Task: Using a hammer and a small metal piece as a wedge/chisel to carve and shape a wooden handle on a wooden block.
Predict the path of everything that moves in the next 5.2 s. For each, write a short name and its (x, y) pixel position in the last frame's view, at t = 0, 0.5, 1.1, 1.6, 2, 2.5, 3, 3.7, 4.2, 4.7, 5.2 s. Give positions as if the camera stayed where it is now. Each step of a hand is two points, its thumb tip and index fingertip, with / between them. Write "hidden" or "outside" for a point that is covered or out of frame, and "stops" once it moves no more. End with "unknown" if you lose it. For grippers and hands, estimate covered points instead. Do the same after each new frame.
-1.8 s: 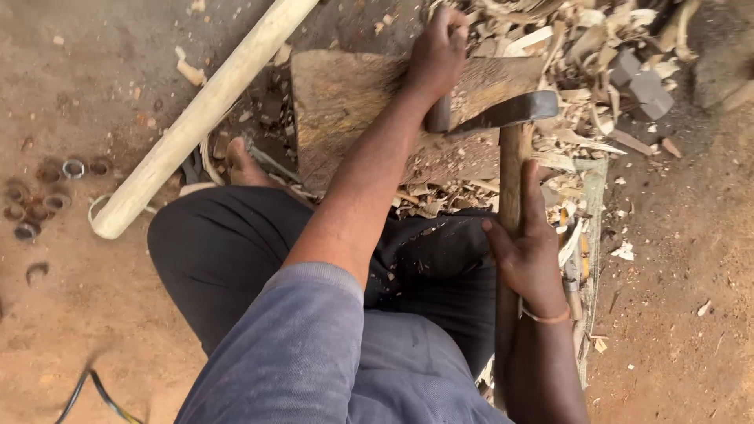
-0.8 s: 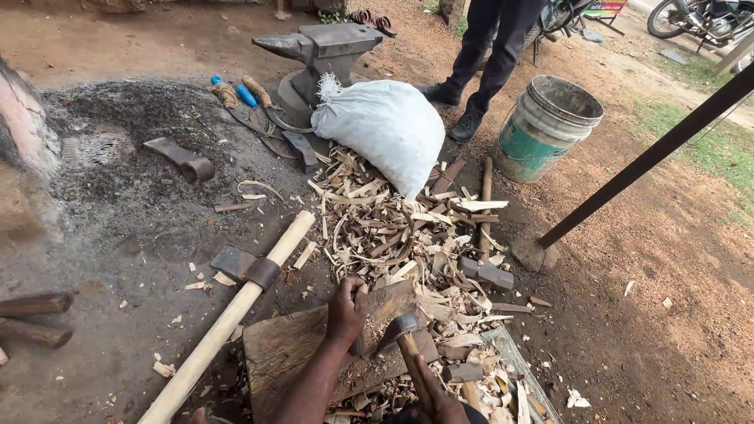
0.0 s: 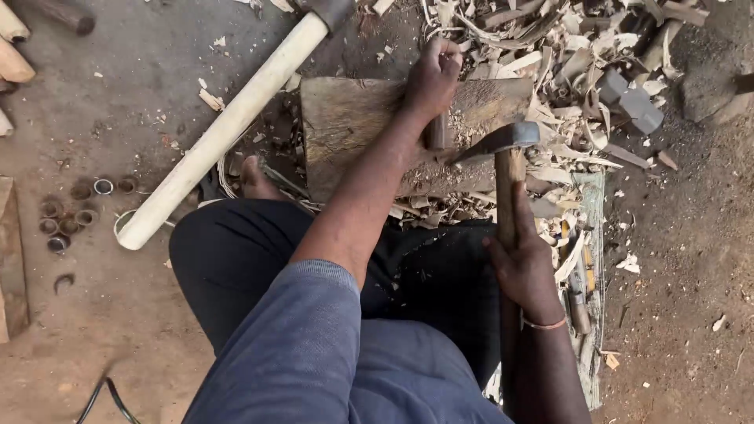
adze-like hammer with wooden handle: (509, 198) (510, 183) (508, 179) (497, 179) (585, 195) (524, 187) (529, 145) (526, 154) (526, 153) (530, 152) (533, 146)
short dark wooden handle piece: (438, 125) (440, 127) (439, 126) (448, 123) (449, 127) (444, 128) (495, 98) (482, 91) (482, 102) (484, 106) (477, 105)
left hand: (457, 49)/(454, 44) (461, 56)/(456, 49) (461, 56)/(458, 51) (466, 56)/(464, 51) (460, 53)/(456, 40) (475, 65)/(470, 40) (512, 95)/(509, 79) (507, 88)/(499, 69) (508, 104)/(498, 90) (508, 113)/(500, 95) (501, 116)/(479, 110)
right hand: (488, 236)/(528, 177) (502, 237)/(548, 176) (509, 233)/(549, 162) (496, 227)/(534, 160) (528, 240)/(585, 182) (501, 233)/(536, 184) (502, 201)/(535, 146) (490, 205)/(532, 150) (491, 200)/(535, 148) (495, 198)/(539, 147) (499, 191)/(544, 139)

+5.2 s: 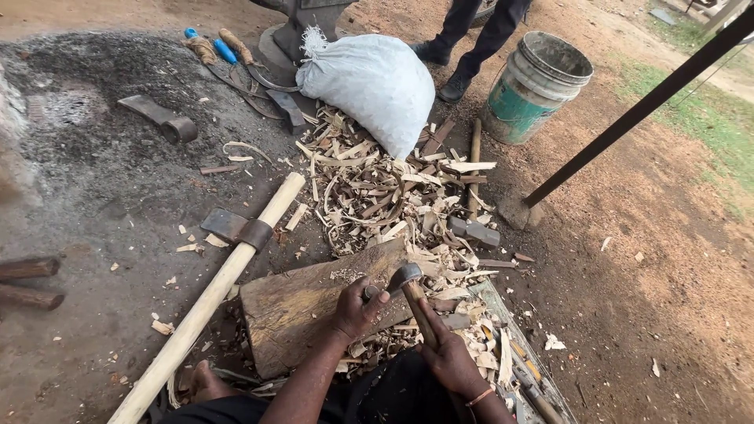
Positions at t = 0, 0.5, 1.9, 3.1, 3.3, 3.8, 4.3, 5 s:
adze-like hammer with wooden handle: (419, 306) (413, 299) (415, 304) (422, 309) (421, 302) (388, 318) (390, 348) (394, 337)
short dark wooden handle piece: (370, 294) (367, 283) (368, 291) hidden hidden (306, 289) (311, 309) (325, 321)
left hand: (386, 295)/(375, 297) (383, 292)/(370, 282) (383, 301)/(370, 291) (301, 349)/(302, 319) (289, 337)/(298, 312) (317, 301)/(305, 280) (325, 313)/(304, 282) (314, 293)/(330, 296)
right hand: (416, 350)/(423, 299) (411, 350)/(417, 300) (411, 348)/(418, 297) (417, 347)/(425, 296) (418, 345)/(425, 293) (392, 362)/(394, 306) (472, 279)/(565, 242) (404, 370)/(400, 307)

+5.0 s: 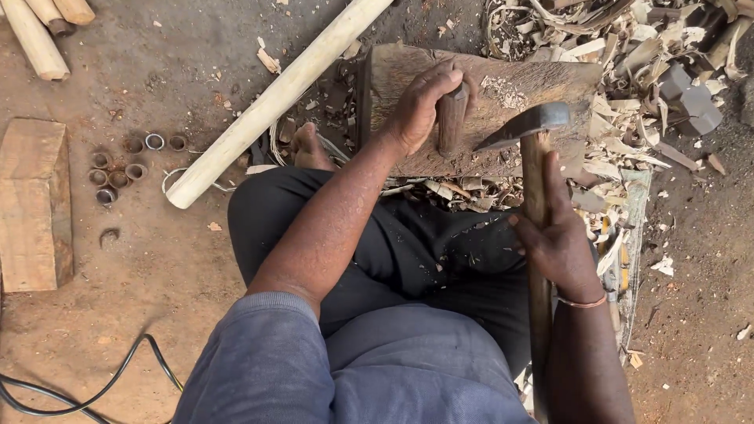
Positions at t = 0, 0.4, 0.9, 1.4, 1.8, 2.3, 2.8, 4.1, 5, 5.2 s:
adze-like hammer with wooden handle: (535, 188) (549, 197) (535, 180) (542, 184) (517, 190) (538, 188) (546, 185) (537, 189) (522, 187) (587, 191)
short dark wooden handle piece: (451, 118) (451, 124) (453, 121) (454, 122) (452, 122) (452, 116) (470, 112) (455, 126) stops
left hand: (459, 73)/(472, 87) (467, 87)/(470, 91) (470, 91)/(475, 96) (469, 90)/(471, 96) (471, 84)/(471, 96) (467, 93)/(467, 101) (479, 79)/(484, 85) (482, 80)/(479, 90) (492, 97)/(483, 104) (493, 98)/(485, 102)
right hand: (513, 222)/(560, 153) (520, 231)/(584, 152) (517, 224)/(563, 139) (522, 233)/(561, 149) (501, 235)/(533, 153) (509, 233)/(561, 152) (509, 232)/(568, 150) (516, 223)/(565, 148) (514, 228)/(559, 153) (546, 229)/(616, 151)

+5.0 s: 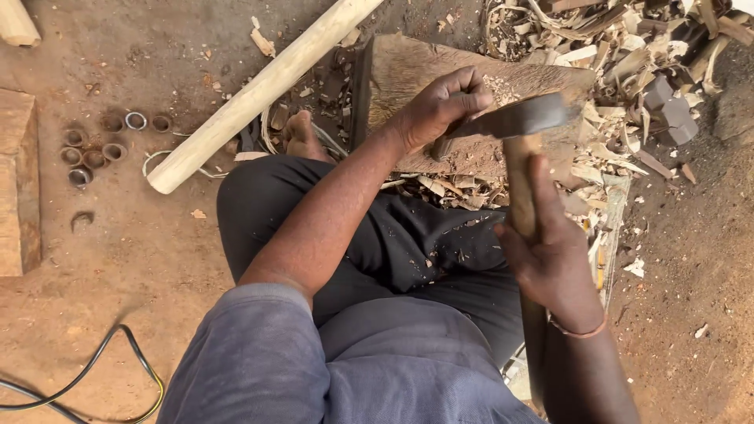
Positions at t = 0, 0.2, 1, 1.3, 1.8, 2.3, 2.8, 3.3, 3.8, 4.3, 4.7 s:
adze-like hammer with wooden handle: (523, 194) (587, 201) (561, 198) (549, 194) (587, 199) (567, 211) (559, 210) (517, 195) (532, 198) (526, 196) (521, 181)
short dark wooden handle piece: (450, 132) (451, 130) (458, 124) (455, 133) (457, 133) (453, 137) (454, 135) (453, 129) (451, 135) (454, 131) (455, 84)
left hand: (488, 101)/(478, 107) (490, 102)/(480, 105) (481, 101)/(479, 105) (479, 107)/(478, 113) (483, 110)/(480, 114) (490, 114)/(477, 111) (487, 107)/(477, 108) (485, 101)/(477, 108) (484, 102)/(472, 122) (480, 96)/(472, 111) (476, 56)/(472, 60)
right hand: (508, 233)/(559, 162) (539, 235)/(612, 162) (522, 236)/(575, 165) (520, 237)/(572, 160) (539, 240)/(605, 166) (526, 245)/(588, 176) (521, 235)/(584, 169) (506, 235)/(553, 162) (526, 238)/(580, 158) (500, 233)/(533, 164) (500, 214)/(543, 162)

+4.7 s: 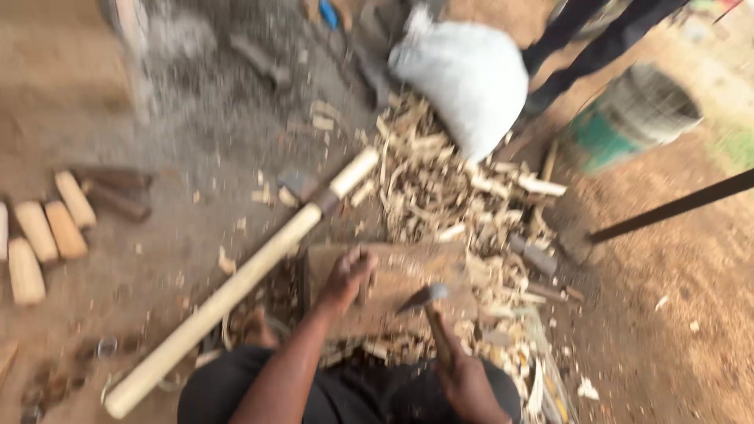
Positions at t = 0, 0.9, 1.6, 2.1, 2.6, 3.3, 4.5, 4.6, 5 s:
short dark wooden handle piece: (366, 278) (360, 265) (359, 265) (361, 264) (363, 264) (366, 266) (366, 258) stops
left hand: (372, 259)/(373, 262) (386, 276)/(372, 269) (383, 271)/(367, 275) (384, 275)/(369, 276) (385, 276)/(370, 274) (385, 281)/(374, 264) (378, 273)/(368, 255) stops

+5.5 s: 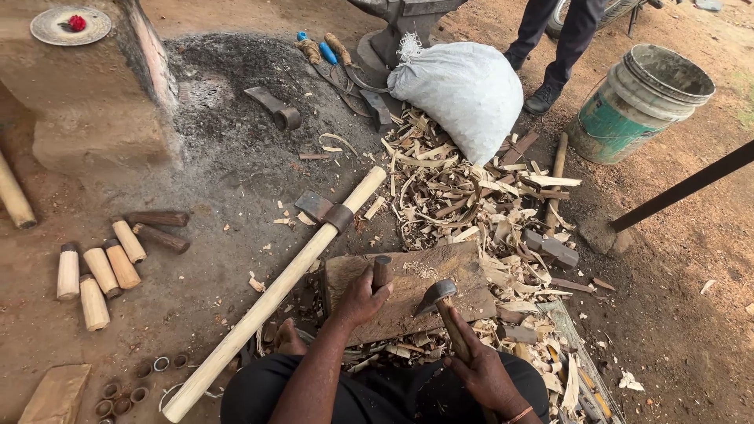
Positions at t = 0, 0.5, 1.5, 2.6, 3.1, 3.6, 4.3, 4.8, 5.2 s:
short dark wooden handle piece: (381, 272) (387, 277) (392, 280) (381, 284) (386, 287) (390, 289) (397, 290) stops
left hand: (392, 287)/(385, 277) (395, 296)/(385, 281) (395, 302)/(385, 282) (388, 287)/(378, 277) (399, 297)/(387, 286) (405, 302)/(394, 288) (403, 307)/(395, 289) (404, 310)/(398, 292) (403, 299)/(396, 282)

